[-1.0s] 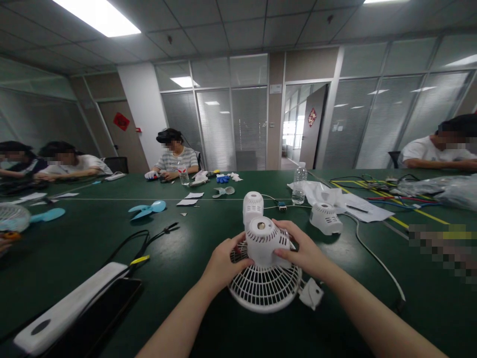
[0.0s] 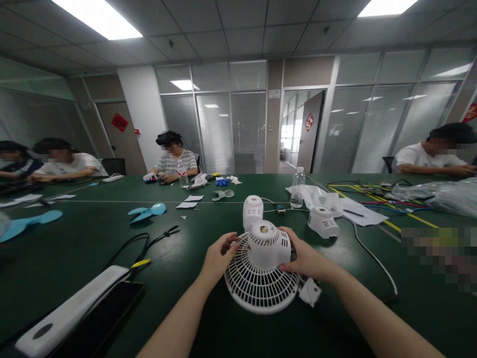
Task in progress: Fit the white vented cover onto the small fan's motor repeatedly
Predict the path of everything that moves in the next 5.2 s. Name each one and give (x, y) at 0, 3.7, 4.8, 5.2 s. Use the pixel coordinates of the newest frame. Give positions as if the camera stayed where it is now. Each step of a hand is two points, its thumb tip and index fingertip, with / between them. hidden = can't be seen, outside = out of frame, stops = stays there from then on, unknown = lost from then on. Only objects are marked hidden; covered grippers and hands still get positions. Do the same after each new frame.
small white fan with grille and motor: (262, 279) (299, 274) (258, 268) (257, 268)
white vented motor cover: (268, 246) (319, 213) stops
white vented motor cover: (253, 209) (253, 209) (252, 208) (279, 203)
left hand: (238, 245)/(237, 233) (233, 249)/(235, 243) (232, 242)/(234, 236) (232, 241)/(234, 236)
right hand: (282, 268)/(276, 229) (320, 292)/(317, 261) (252, 214)/(254, 197) (281, 211)/(290, 195)

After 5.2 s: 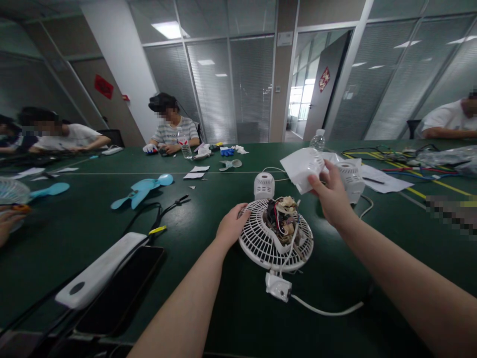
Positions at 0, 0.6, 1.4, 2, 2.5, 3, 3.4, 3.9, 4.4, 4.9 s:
small white fan with grille and motor: (276, 235) (275, 235) (279, 239) (286, 245) (287, 248) stops
white vented motor cover: (303, 169) (308, 192) (294, 203) (291, 211) (291, 212) (290, 215) (292, 216) (288, 215) stops
left hand: (248, 209)/(249, 205) (248, 210)/(247, 205) (252, 209)/(250, 203) (281, 241)/(266, 197) (282, 242)/(266, 197) (283, 245)/(268, 197) unknown
right hand: (309, 176)/(319, 159) (327, 194)/(323, 190) (306, 209)/(308, 186) (302, 220)/(306, 190) (305, 220)/(309, 192) (300, 232)/(309, 194) (301, 227)/(304, 192) (297, 225)/(301, 191) (296, 240)/(297, 191) (297, 247)/(297, 191)

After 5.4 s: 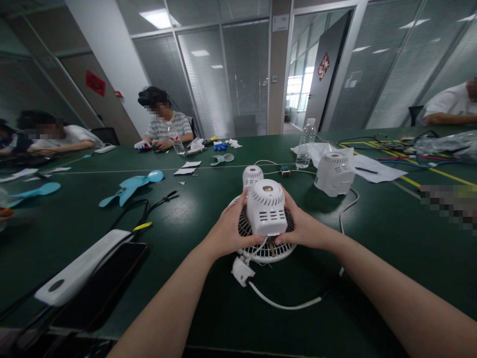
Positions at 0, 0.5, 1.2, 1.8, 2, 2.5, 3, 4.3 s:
right hand: (274, 243)/(278, 182) (273, 239)/(279, 180) (274, 238)/(278, 183) (271, 231)/(275, 184) (272, 233)/(275, 183) (274, 234)/(275, 186) (274, 235)/(287, 175) (282, 228)/(282, 184)

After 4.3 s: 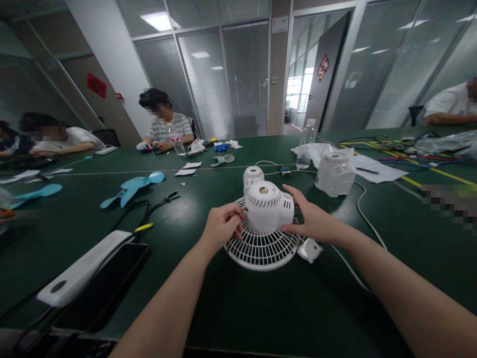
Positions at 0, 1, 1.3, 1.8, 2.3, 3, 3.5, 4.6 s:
small white fan with grille and motor: (262, 243) (263, 238) (263, 238) (262, 239) (262, 241) (261, 239) (258, 238) (378, 231)
white vented motor cover: (268, 207) (270, 202) (270, 202) (270, 203) (267, 204) (268, 204) (265, 206) (413, 209)
left hand: (238, 219)/(243, 220) (255, 220)/(247, 192) (253, 219)/(247, 191) (254, 220)/(247, 191) (252, 221)/(249, 192) (253, 219)/(249, 197) (222, 200)/(215, 187) (234, 210)/(225, 193)
right hand: (283, 228)/(283, 184) (280, 224)/(279, 195) (280, 224)/(279, 195) (282, 221)/(279, 196) (281, 224)/(277, 194) (279, 226)/(278, 197) (277, 231)/(279, 200) (408, 221)/(434, 214)

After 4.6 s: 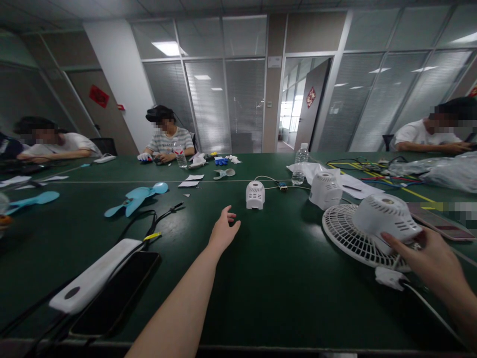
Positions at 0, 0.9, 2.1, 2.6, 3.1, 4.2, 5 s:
small white fan with grille and motor: (361, 239) (363, 238) hidden (369, 242) (369, 242) (369, 242) (334, 243)
white vented motor cover: (385, 220) (386, 215) hidden (381, 203) (340, 164) (327, 178) (327, 178)
right hand: (382, 229)/(401, 225) (385, 221)/(410, 211) unknown

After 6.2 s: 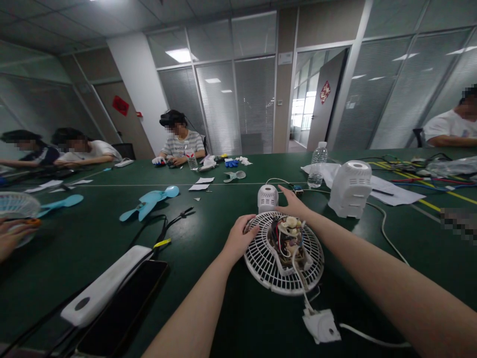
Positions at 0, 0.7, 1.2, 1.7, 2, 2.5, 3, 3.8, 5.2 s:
small white fan with grille and motor: (284, 252) (276, 244) (282, 247) (286, 254) (288, 255) (289, 256) (291, 256) (289, 259) (289, 263)
white vented motor cover: (268, 198) (297, 184) (299, 214) (291, 221) (289, 221) (290, 222) (292, 223) (288, 226) (287, 229)
left hand: (257, 226)/(257, 216) (251, 220)/(249, 211) (261, 227)/(254, 212) (265, 226)/(259, 211) (285, 246)/(269, 208) (285, 247)/(269, 209) (289, 256)/(272, 210) (286, 257)/(268, 209) (286, 266)/(273, 214)
right hand: (275, 208)/(277, 186) (298, 192)/(310, 177) (312, 227)/(320, 197) (300, 236)/(308, 205) (300, 236)/(302, 208) (302, 240)/(303, 209) (305, 239)/(307, 210) (299, 242)/(303, 210) (297, 246)/(296, 215)

